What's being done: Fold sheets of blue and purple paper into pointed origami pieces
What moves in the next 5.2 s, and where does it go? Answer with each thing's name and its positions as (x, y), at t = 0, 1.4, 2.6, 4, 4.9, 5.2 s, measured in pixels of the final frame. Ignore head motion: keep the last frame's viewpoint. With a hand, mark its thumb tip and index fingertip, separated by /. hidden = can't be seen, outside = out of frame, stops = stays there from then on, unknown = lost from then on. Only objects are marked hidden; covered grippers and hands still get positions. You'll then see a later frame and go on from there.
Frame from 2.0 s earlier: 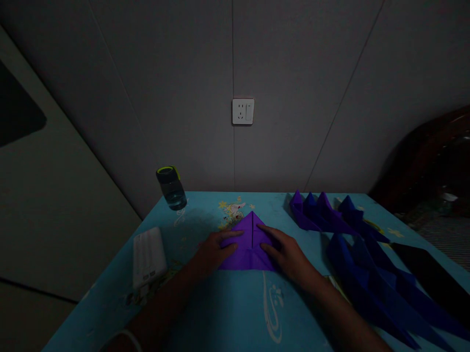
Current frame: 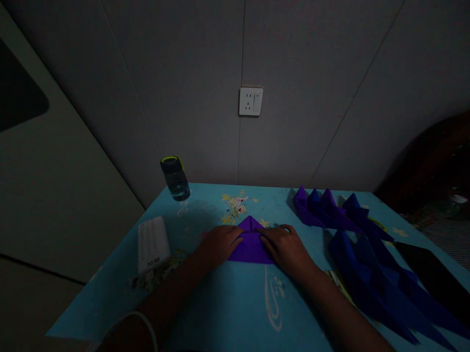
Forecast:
purple origami paper boat: (250, 242) (249, 242) (261, 228) (267, 227) (258, 221) (259, 220)
left hand: (242, 239)/(247, 235) (235, 236)/(245, 229) (240, 231)/(243, 214) (238, 247)/(251, 226) (238, 229)/(239, 210) (238, 229)/(239, 212)
right hand: (262, 238)/(255, 232) (262, 240)/(258, 235) (290, 219)/(287, 217) (297, 214)/(296, 207) (287, 218)/(285, 207) (290, 218)/(288, 208)

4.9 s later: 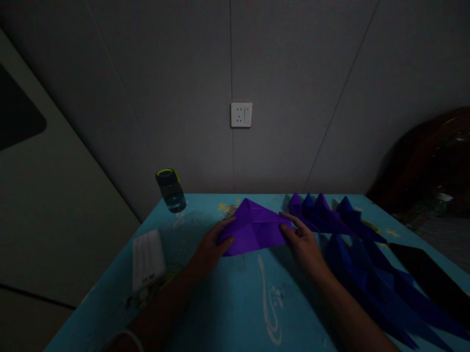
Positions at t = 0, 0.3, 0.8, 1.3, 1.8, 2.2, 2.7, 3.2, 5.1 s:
purple origami paper boat: (253, 230) (254, 228) (255, 226) (251, 227) (252, 221) (252, 229) (258, 241) (255, 239) (254, 219)
left hand: (233, 238)/(234, 219) (233, 239)/(234, 221) (230, 234)/(232, 223) (222, 229)/(229, 221) (223, 228)/(227, 220) (226, 226)/(226, 224) (228, 231)/(228, 226) (224, 227)/(223, 223) (225, 227)/(230, 234)
right hand: (281, 225)/(279, 214) (284, 224)/(282, 214) (286, 226)/(288, 221) (292, 229)/(285, 222) (287, 222)/(284, 226) (285, 221)/(282, 228) (282, 224)/(283, 232) (284, 221)/(286, 223) (280, 224)/(275, 225)

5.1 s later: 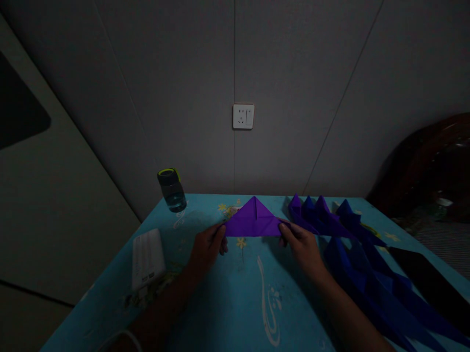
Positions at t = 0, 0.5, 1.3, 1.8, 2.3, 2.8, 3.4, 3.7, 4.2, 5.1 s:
purple origami paper boat: (254, 220) (251, 222) (252, 220) (243, 230) (243, 232) (250, 244) (256, 246) (256, 246) (258, 245) (254, 242)
left hand: (225, 227)/(230, 234) (233, 239)/(227, 218) (240, 242)/(244, 234) (244, 246)/(247, 244) (241, 243)/(238, 237) (250, 255)/(248, 238) (242, 244)/(244, 249) (241, 241)/(241, 231) (240, 241)/(247, 235) (249, 255)/(256, 251)
right hand: (280, 225)/(275, 227) (276, 231)/(271, 215) (274, 244)/(268, 226) (257, 260)/(243, 245) (257, 261)/(251, 243) (266, 247)/(259, 244) (269, 238)/(265, 244) (271, 234)/(268, 229) (270, 234)/(271, 220) (259, 246)/(261, 243)

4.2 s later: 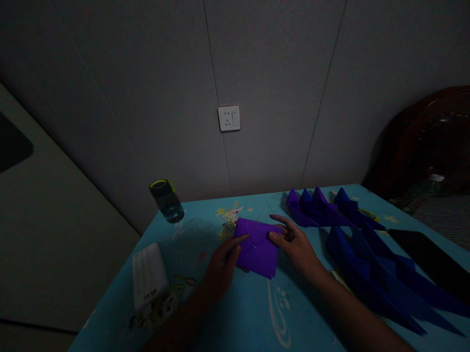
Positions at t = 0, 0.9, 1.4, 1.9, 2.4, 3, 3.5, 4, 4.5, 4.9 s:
purple origami paper boat: (258, 246) (254, 243) (251, 239) (248, 241) (244, 247) (253, 257) (256, 267) (258, 268) (248, 243) (243, 237)
left hand: (240, 245)/(247, 237) (249, 258)/(257, 252) (247, 252)/(245, 240) (248, 257)/(240, 240) (253, 267)/(238, 224) (253, 260)/(251, 261) (255, 266)/(252, 281) (253, 263)/(256, 258) (229, 236)/(231, 232) (223, 236)/(223, 232)
right hand: (268, 234)/(268, 219) (259, 248)/(261, 243) (259, 246)/(269, 258) (256, 250)/(267, 259) (260, 251)/(253, 250) (258, 253)/(250, 241) (255, 255)/(251, 254) (256, 249)/(258, 252) (273, 229)/(271, 231) (272, 232)/(272, 235)

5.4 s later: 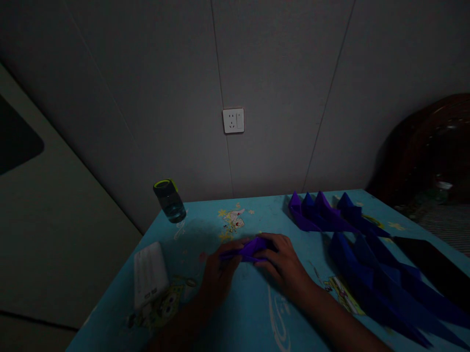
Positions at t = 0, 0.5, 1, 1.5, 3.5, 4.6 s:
purple origami paper boat: (248, 250) (246, 263) (236, 256) (223, 246) (252, 251) (250, 265)
left hand: (240, 255)/(243, 248) (247, 265)/(248, 253) (236, 242)/(244, 244) (226, 235)/(234, 234) unknown
right hand: (256, 262)/(253, 258) (252, 267)/(254, 272) (248, 267)/(250, 287) (247, 266)/(247, 288) (257, 250)/(249, 250) (256, 263)/(250, 267)

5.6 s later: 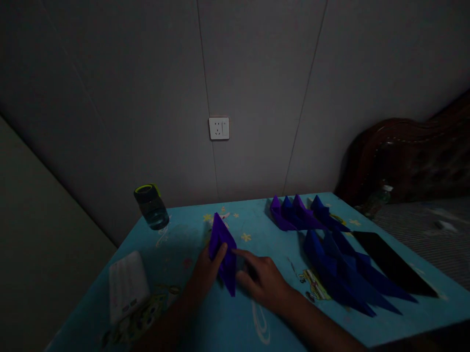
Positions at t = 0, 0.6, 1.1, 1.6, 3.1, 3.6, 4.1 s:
purple origami paper boat: (223, 252) (281, 262) (303, 266) stops
left hand: (228, 243)/(227, 241) (236, 259)/(240, 249) (235, 262)/(239, 267) (235, 265)/(237, 274) (226, 263)/(225, 272) stops
right hand: (233, 276)/(231, 252) (296, 305)/(287, 296) (322, 303)/(318, 291) unknown

